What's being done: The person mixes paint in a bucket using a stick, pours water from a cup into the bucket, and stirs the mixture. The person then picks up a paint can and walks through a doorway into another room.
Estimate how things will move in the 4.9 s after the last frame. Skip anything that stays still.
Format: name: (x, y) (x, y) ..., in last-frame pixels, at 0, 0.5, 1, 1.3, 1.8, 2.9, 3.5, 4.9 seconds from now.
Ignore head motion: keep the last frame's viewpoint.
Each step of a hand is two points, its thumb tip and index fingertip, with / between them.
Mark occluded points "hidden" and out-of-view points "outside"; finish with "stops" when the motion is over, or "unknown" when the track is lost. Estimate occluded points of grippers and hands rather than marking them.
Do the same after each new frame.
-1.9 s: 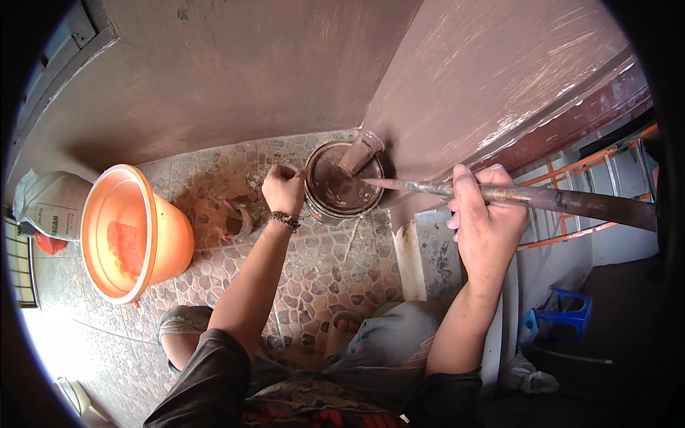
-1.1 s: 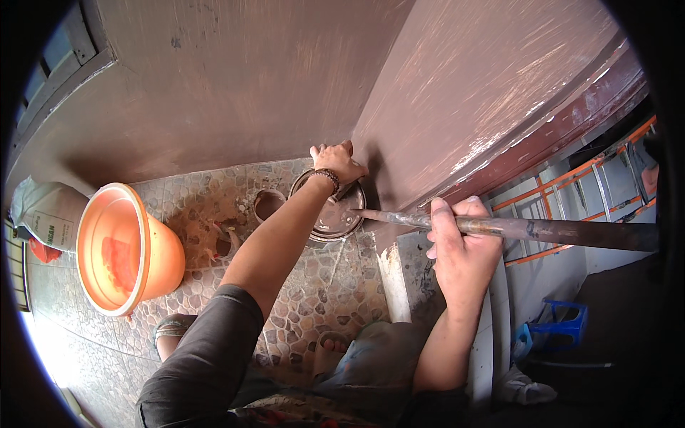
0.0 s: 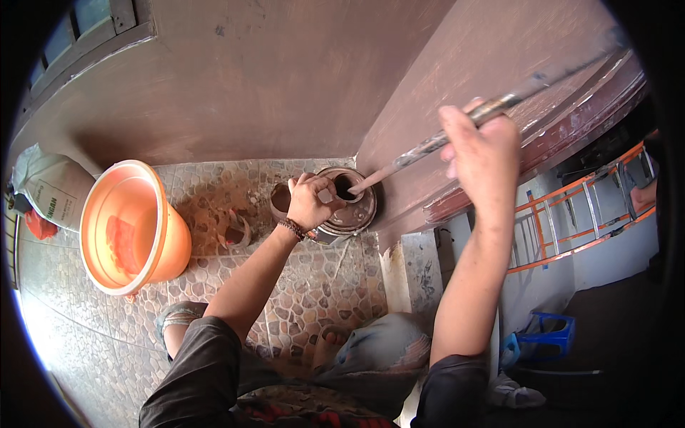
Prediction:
long paint-stained metal pole: (479, 114) (416, 85) (414, 68) (402, 88) (403, 96) stops
left hand: (341, 206)/(332, 195) (349, 205)/(335, 192) (360, 193)/(344, 184) (355, 196)/(340, 184) (322, 200)/(312, 180) (303, 220)/(325, 217) (253, 205)/(292, 192) (323, 222)/(353, 226)
right hand: (448, 111)/(454, 135) (391, 102)/(396, 120) (390, 85)/(399, 101) (392, 99)/(407, 111) (385, 116)/(403, 123) (309, 209)/(319, 181) (314, 263)/(303, 209) (349, 203)/(339, 215)

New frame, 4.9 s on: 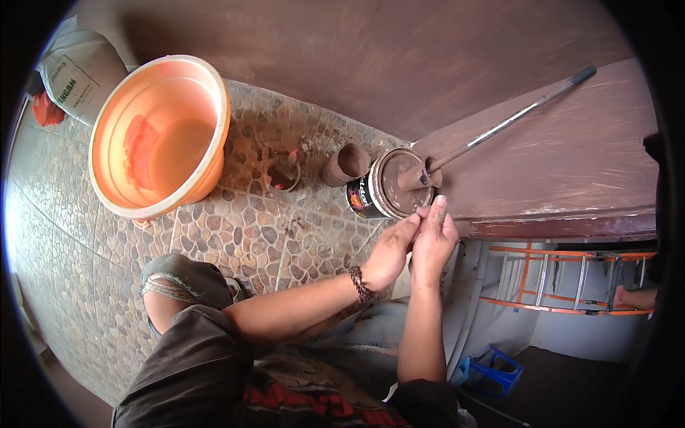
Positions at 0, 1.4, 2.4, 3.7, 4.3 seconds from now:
cut plastic container of brown paint: (347, 165) (347, 175) (346, 196) hidden hidden
left hand: (408, 208)/(429, 222) (348, 196)/(331, 162) (344, 219)/(332, 169) unknown
right hand: (439, 201)/(421, 207) (452, 256)/(455, 252) (433, 243)/(434, 244) outside outside

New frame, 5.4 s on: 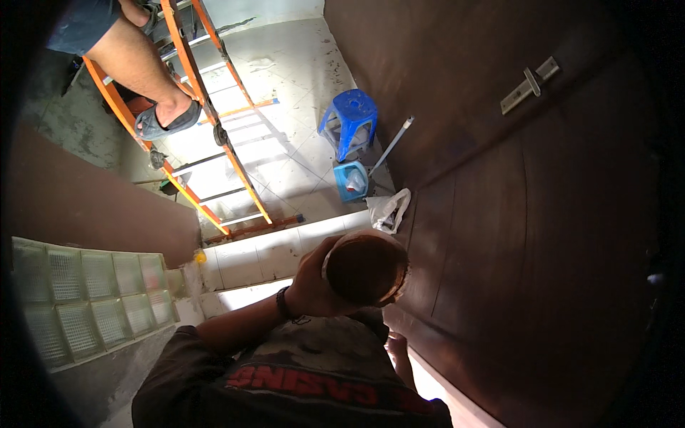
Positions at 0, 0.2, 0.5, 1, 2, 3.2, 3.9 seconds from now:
cut plastic container of brown paint: (362, 272) (381, 202) (366, 115) (336, 40) outside outside outside
left hand: (364, 308)/(355, 239) (380, 241)/(370, 176) (376, 143)/(363, 102) (335, 55)/(329, 32) outside outside outside
right hand: (382, 336)/(386, 333) (381, 308)/(383, 306) (401, 233)/(403, 235) (370, 181)/(371, 185) (321, 15)/(324, 18) outside outside

